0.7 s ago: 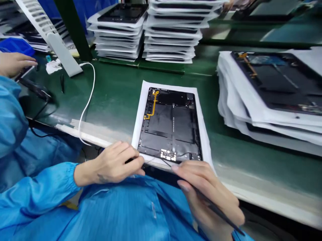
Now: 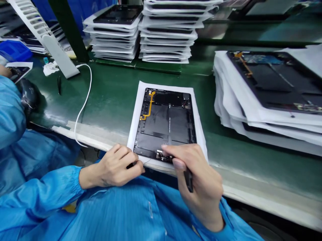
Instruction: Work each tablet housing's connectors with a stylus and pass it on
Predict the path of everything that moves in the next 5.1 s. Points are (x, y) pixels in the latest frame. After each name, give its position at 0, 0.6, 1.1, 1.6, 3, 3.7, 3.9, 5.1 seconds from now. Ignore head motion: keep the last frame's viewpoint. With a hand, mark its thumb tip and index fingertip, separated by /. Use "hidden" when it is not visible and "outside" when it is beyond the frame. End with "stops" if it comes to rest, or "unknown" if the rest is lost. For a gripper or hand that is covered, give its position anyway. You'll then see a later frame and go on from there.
black stylus: (188, 179) (151, 172) (149, 164) (157, 170) hidden hidden hidden hidden
left hand: (143, 170)/(138, 165) (137, 152)/(137, 148) (134, 150)/(139, 148) (133, 144)/(134, 146) (125, 147)/(134, 140) (135, 148)/(141, 131) (135, 148)/(142, 131) (124, 146)/(134, 135)
right hand: (171, 158)/(161, 150) (151, 155)/(140, 156) (149, 150)/(140, 155) (154, 153)/(141, 150) (154, 149)/(142, 134) (148, 148)/(138, 146) (151, 150)/(138, 147) (161, 151)/(150, 139)

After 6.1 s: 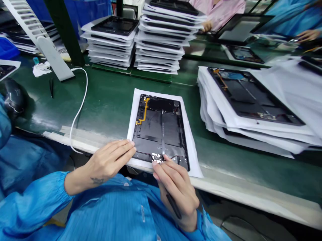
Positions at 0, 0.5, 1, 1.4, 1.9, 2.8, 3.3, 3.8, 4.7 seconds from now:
black stylus: (171, 199) (167, 158) (158, 162) (184, 167) (174, 192) (211, 179) (230, 180) (250, 182) (273, 124)
black tablet housing on white sheet: (161, 130) (161, 130) (161, 130) (161, 130) (161, 130) (156, 124) outside (107, 20) (115, 21)
left hand: (122, 156)/(136, 150) (132, 158)/(142, 150) (129, 159)/(137, 152) (125, 153)/(134, 151) (142, 159)/(148, 153) (141, 110)/(136, 117) outside outside (183, 96)/(204, 97)
right hand: (156, 171)/(150, 164) (153, 153)/(145, 154) (144, 156)/(137, 156) (165, 158)/(157, 159) (158, 172)/(150, 168) (193, 165)/(178, 161) unknown

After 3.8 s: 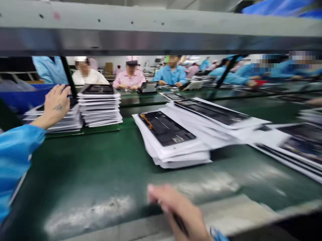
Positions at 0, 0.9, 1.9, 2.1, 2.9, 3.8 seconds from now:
black stylus: (179, 221) (180, 149) outside outside outside outside
black tablet housing on white sheet: (53, 107) (62, 106) stops
black tablet housing on white sheet: (165, 127) (163, 129) (117, 179) (119, 184) stops
left hand: (75, 95)/(75, 90) (123, 147)/(137, 142) (104, 189)/(106, 182) (94, 207)/(96, 184) outside outside
right hand: (162, 201)/(147, 186) (184, 148)/(179, 152) outside/(183, 238) outside outside (111, 237)/(91, 236)

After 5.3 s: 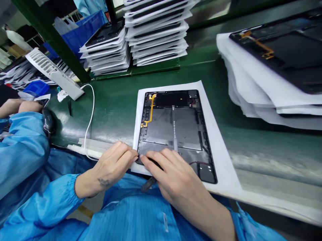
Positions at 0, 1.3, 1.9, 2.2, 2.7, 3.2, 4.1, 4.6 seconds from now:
black stylus: (149, 183) hidden hidden hidden hidden (221, 240) (194, 210) (164, 168)
left hand: (135, 157)/(138, 158) (139, 167)/(144, 142) (142, 164)/(146, 144) (143, 163)/(146, 144) (141, 165)/(147, 144) (127, 163)/(138, 158) (136, 168)/(145, 159) (142, 169)/(148, 158)
right hand: (156, 165)/(143, 159) (161, 164)/(143, 158) (153, 161)/(141, 158) (141, 164)/(145, 164) (141, 162)/(145, 164) (198, 221)/(158, 177) (172, 182)/(160, 176) (149, 160)/(143, 164)

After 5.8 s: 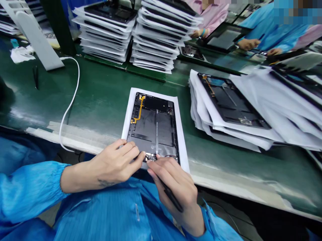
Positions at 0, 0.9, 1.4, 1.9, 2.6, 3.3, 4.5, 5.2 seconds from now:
black stylus: (169, 192) (179, 178) (202, 176) (229, 174) (230, 119) (237, 117) (172, 185) (154, 184)
black tablet housing on white sheet: (154, 127) (149, 120) (130, 61) outside (112, 3) stops
black tablet housing on white sheet: (230, 100) (230, 100) (230, 100) (230, 100) (220, 95) (227, 95) (153, 127) (155, 127)
left hand: (137, 160)/(144, 153) (134, 107)/(129, 115) unknown
right hand: (151, 172)/(144, 168) (165, 165)/(158, 165) unknown

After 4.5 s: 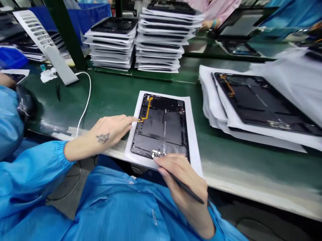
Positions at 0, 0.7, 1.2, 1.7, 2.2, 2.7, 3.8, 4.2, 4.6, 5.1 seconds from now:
black stylus: (181, 185) (163, 184) (166, 185) (148, 166) (149, 159) (148, 161) (141, 166) (160, 158) hidden hidden
left hand: (129, 128)/(137, 121) (139, 139)/(139, 143) (140, 143)/(138, 146) (145, 146)/(148, 142) (137, 145)/(140, 143) (139, 144)/(142, 147) (125, 151)/(137, 143) (127, 154)/(139, 147) (133, 153)/(144, 133) (136, 150)/(144, 135)
right hand: (161, 168)/(153, 164) (148, 163)/(140, 155) (153, 162)/(146, 155) (149, 152)/(143, 153) (151, 150)/(146, 156) (152, 150)/(144, 155) (147, 155)/(136, 147) (155, 159)/(150, 133) (158, 153)/(136, 145) (150, 152)/(137, 148)

